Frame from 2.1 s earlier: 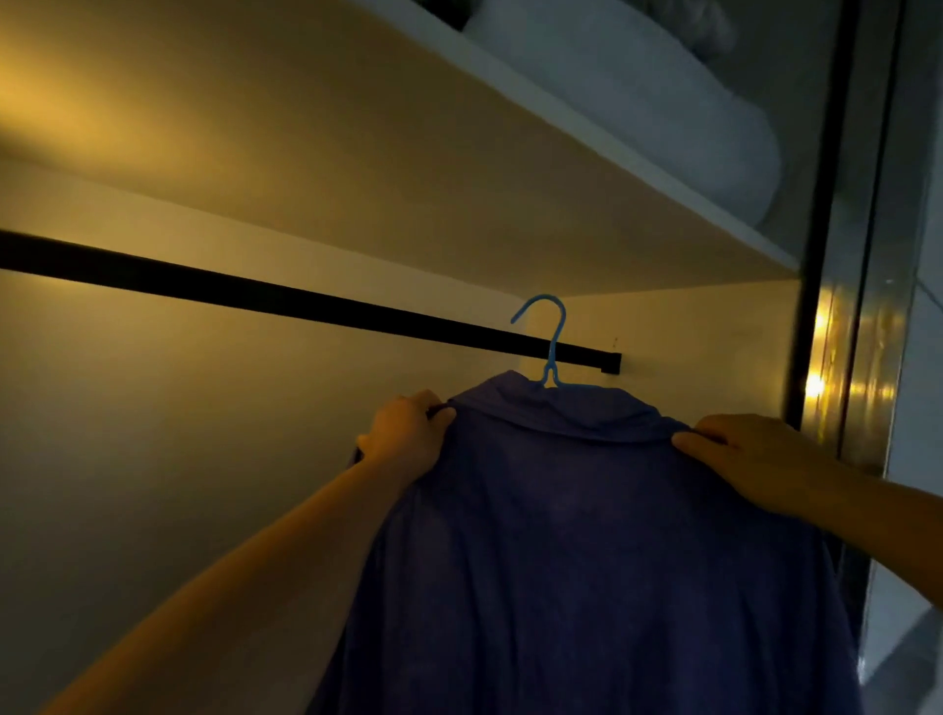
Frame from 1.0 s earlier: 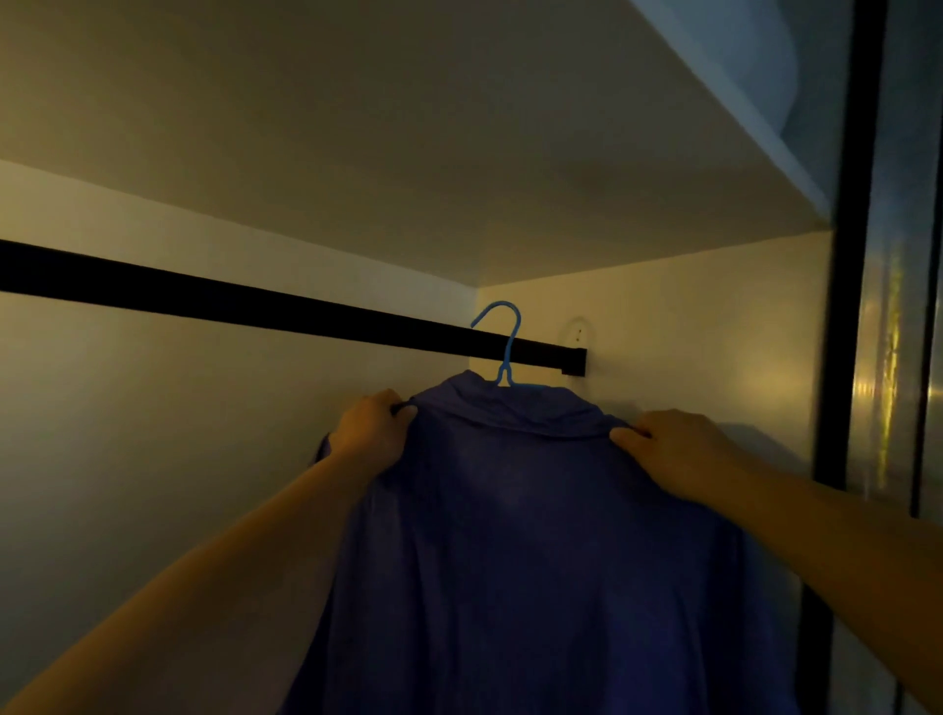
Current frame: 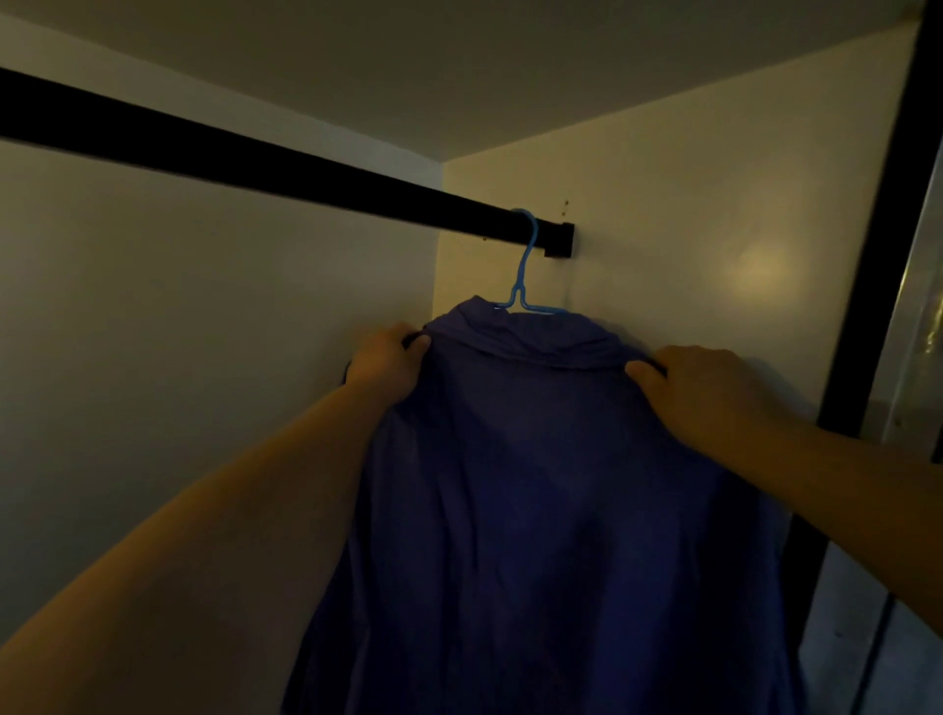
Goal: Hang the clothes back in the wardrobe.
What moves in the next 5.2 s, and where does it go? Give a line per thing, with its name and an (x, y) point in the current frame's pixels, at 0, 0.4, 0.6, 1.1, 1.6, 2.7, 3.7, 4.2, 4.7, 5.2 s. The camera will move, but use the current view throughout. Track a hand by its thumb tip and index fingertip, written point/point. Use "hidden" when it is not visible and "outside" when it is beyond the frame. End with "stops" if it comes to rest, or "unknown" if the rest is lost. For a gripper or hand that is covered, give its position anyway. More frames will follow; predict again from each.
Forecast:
dark purple robe on a blue hanger: (553, 553) (548, 607) (540, 640) (511, 640) (518, 649) (471, 610) (493, 562) (472, 615) (475, 599) (538, 597)
left hand: (423, 333)/(416, 337) (377, 427)/(341, 399) (362, 548)/(317, 534) outside (304, 561)/(318, 544) outside (332, 607)/(352, 598) outside outside/(265, 714) (382, 628)/(365, 550)
right hand: (631, 350)/(653, 367) (652, 423)/(669, 393) (672, 520)/(726, 449) outside outside/(684, 712) outside outside/(507, 712) outside outside outside/(585, 698)

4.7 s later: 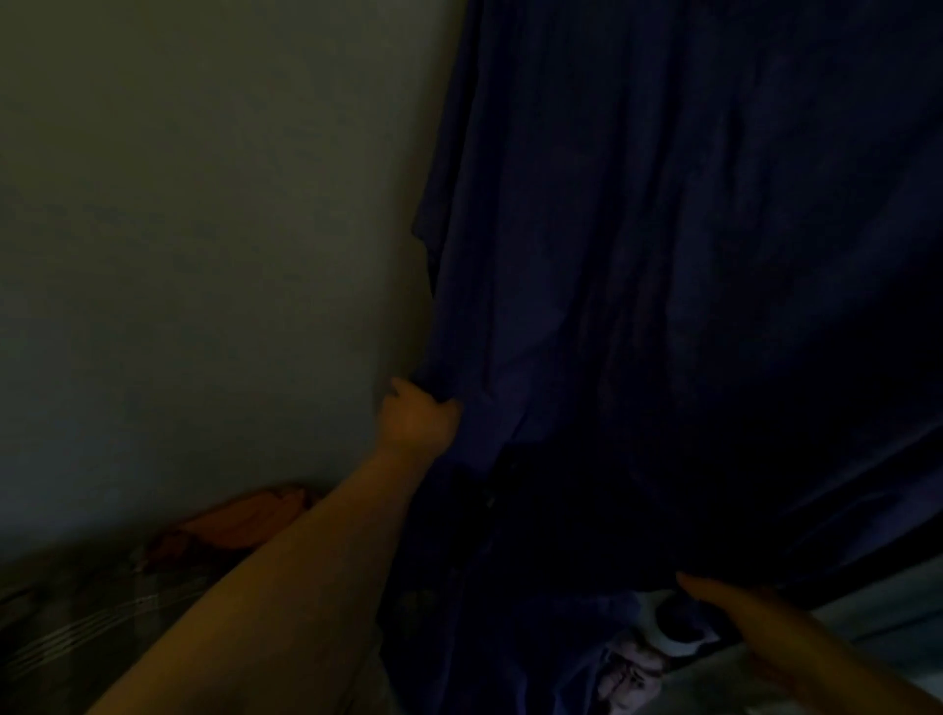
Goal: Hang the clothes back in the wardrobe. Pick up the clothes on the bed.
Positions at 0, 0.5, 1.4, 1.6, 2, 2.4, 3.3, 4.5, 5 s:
dark purple robe on a blue hanger: (648, 295) (733, 299) (658, 288) (614, 629) stops
left hand: (464, 398)/(406, 385) (540, 312)/(514, 229) (480, 642)/(466, 591) outside outside unknown
right hand: (644, 565)/(681, 543) (803, 427)/(805, 393) outside/(795, 697) outside outside unknown

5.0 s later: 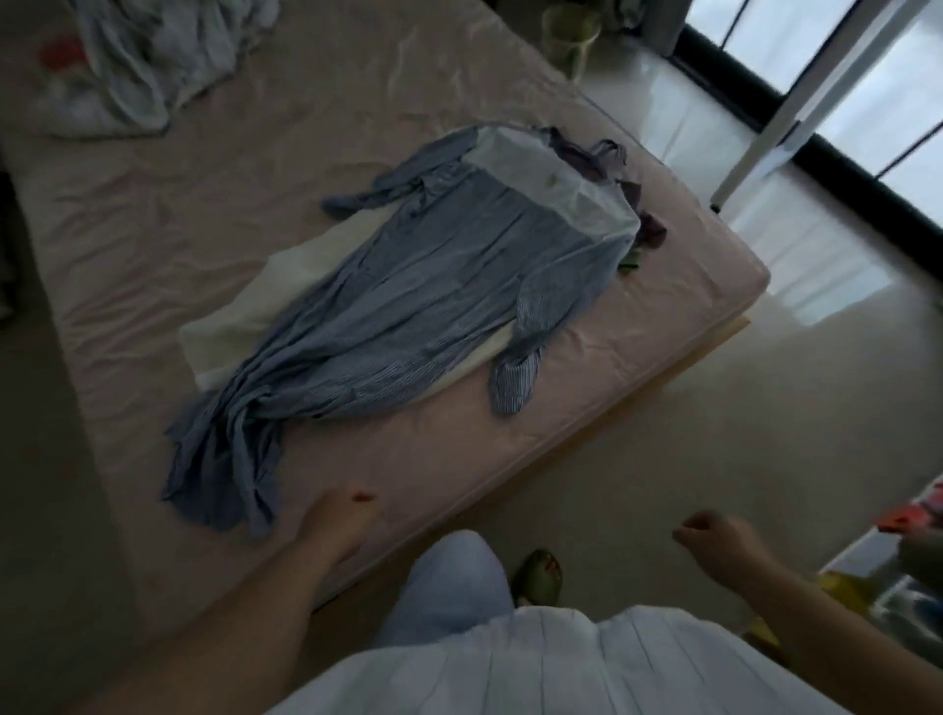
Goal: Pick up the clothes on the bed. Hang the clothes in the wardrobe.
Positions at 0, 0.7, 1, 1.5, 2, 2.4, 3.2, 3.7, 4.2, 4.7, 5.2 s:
blue striped shirt dress on a purple hanger: (420, 288) (420, 288) (420, 288) (420, 288) (439, 278) (439, 287) (446, 252) (426, 248) (340, 324) (125, 515) outside
left hand: (373, 505)/(376, 516) (463, 319)/(458, 327) (490, 291)/(479, 298) (533, 293)/(521, 302) (528, 298)/(523, 305) (528, 301)/(522, 305) (545, 195)/(530, 203) (495, 44)/(497, 63) (194, 218)/(238, 246) unknown
right hand: (673, 524)/(679, 536) (644, 272)/(649, 279) (624, 228)/(633, 228) (603, 223)/(614, 231) (617, 223)/(622, 224) (610, 223)/(621, 229) (582, 155)/(598, 151) (518, 101)/(551, 102) (346, 152)/(332, 138) unknown

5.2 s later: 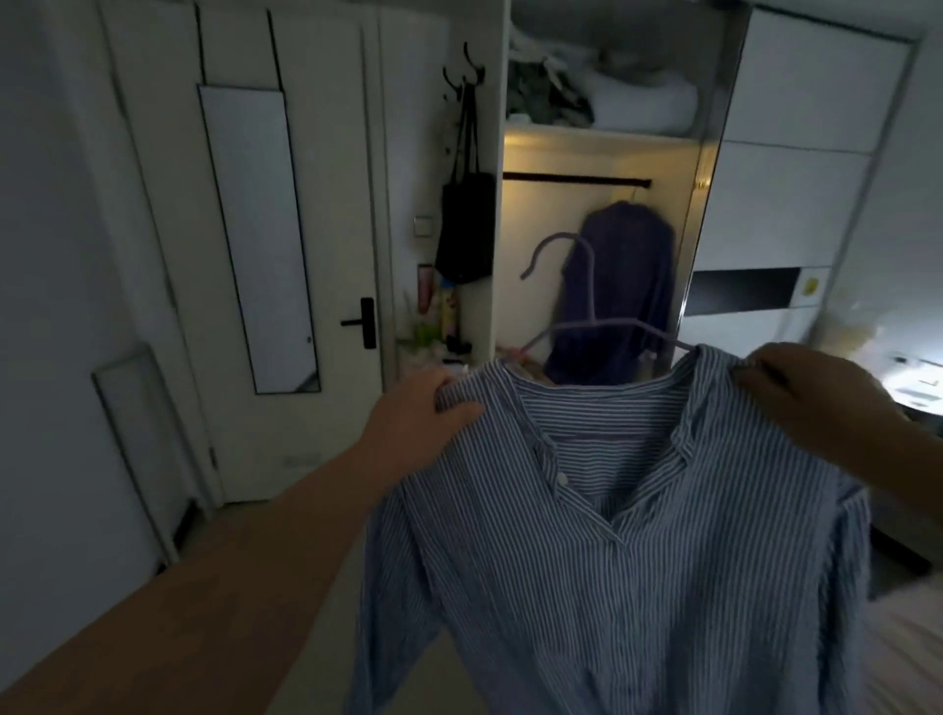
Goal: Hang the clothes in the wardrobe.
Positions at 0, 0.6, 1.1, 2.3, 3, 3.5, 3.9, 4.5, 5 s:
blue striped shirt dress on a purple hanger: (619, 604) (542, 413) (513, 359) (607, 331) (634, 308) (619, 286) (617, 282) stops
left hand: (476, 393)/(468, 383) (422, 247)/(420, 265) (429, 216)/(424, 226) (564, 230)/(557, 236) (590, 227)/(586, 230) (583, 210)/(580, 215) (581, 205)/(578, 210) (583, 209)/(582, 213) (592, 213)/(591, 217)
right hand: (731, 365)/(740, 388) (583, 226)/(590, 239) (546, 202)/(554, 211) (636, 232)/(639, 240) (669, 228)/(666, 233) (656, 211)/(653, 216) (648, 203)/(647, 207) (647, 205)/(647, 208) (651, 214)/(650, 219)

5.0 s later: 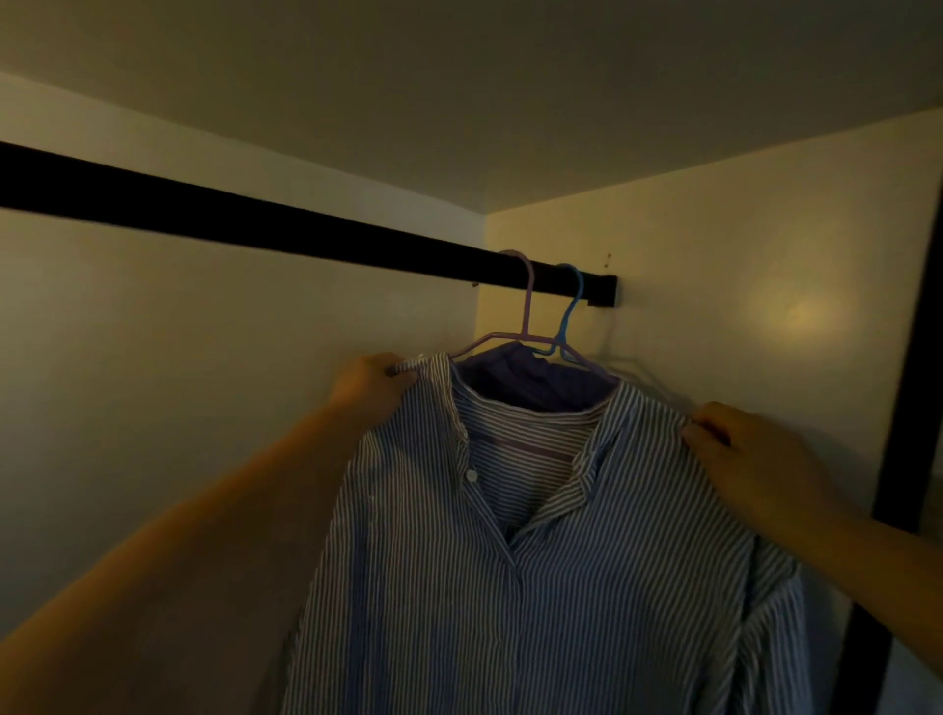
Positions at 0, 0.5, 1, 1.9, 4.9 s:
dark purple robe on a blue hanger: (530, 382) (530, 382) (547, 386) (584, 384) outside
blue striped shirt dress on a purple hanger: (538, 597) (551, 602) (574, 565) (613, 549) outside
left hand: (411, 370)/(407, 390) (443, 365)/(449, 358) (506, 327)/(514, 337) (556, 334)/(565, 344) outside
right hand: (681, 416)/(680, 438) (680, 397)/(671, 402) (621, 390)/(642, 411) (646, 360)/(672, 386) outside

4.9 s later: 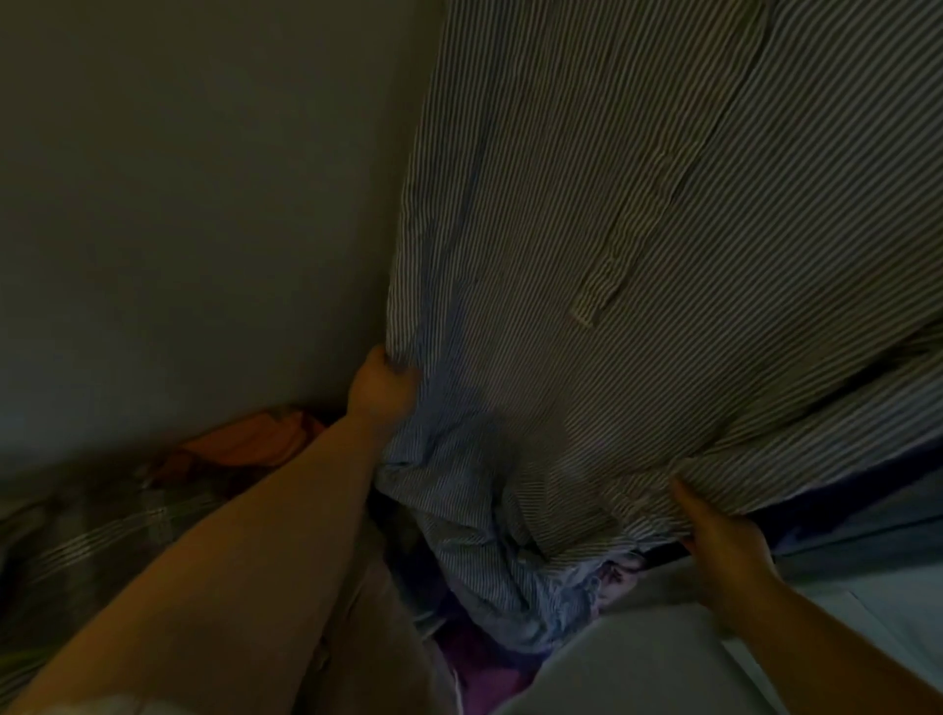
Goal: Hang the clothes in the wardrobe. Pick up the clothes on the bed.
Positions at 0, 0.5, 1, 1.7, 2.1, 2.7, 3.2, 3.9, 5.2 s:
blue striped shirt dress on a purple hanger: (634, 280) (633, 315) (565, 683) (565, 683) (565, 683) (565, 683) hidden hidden hidden
left hand: (419, 362)/(404, 361) (408, 532)/(398, 529) outside outside outside unknown
right hand: (670, 466)/(682, 480) (655, 542)/(647, 557) outside outside unknown

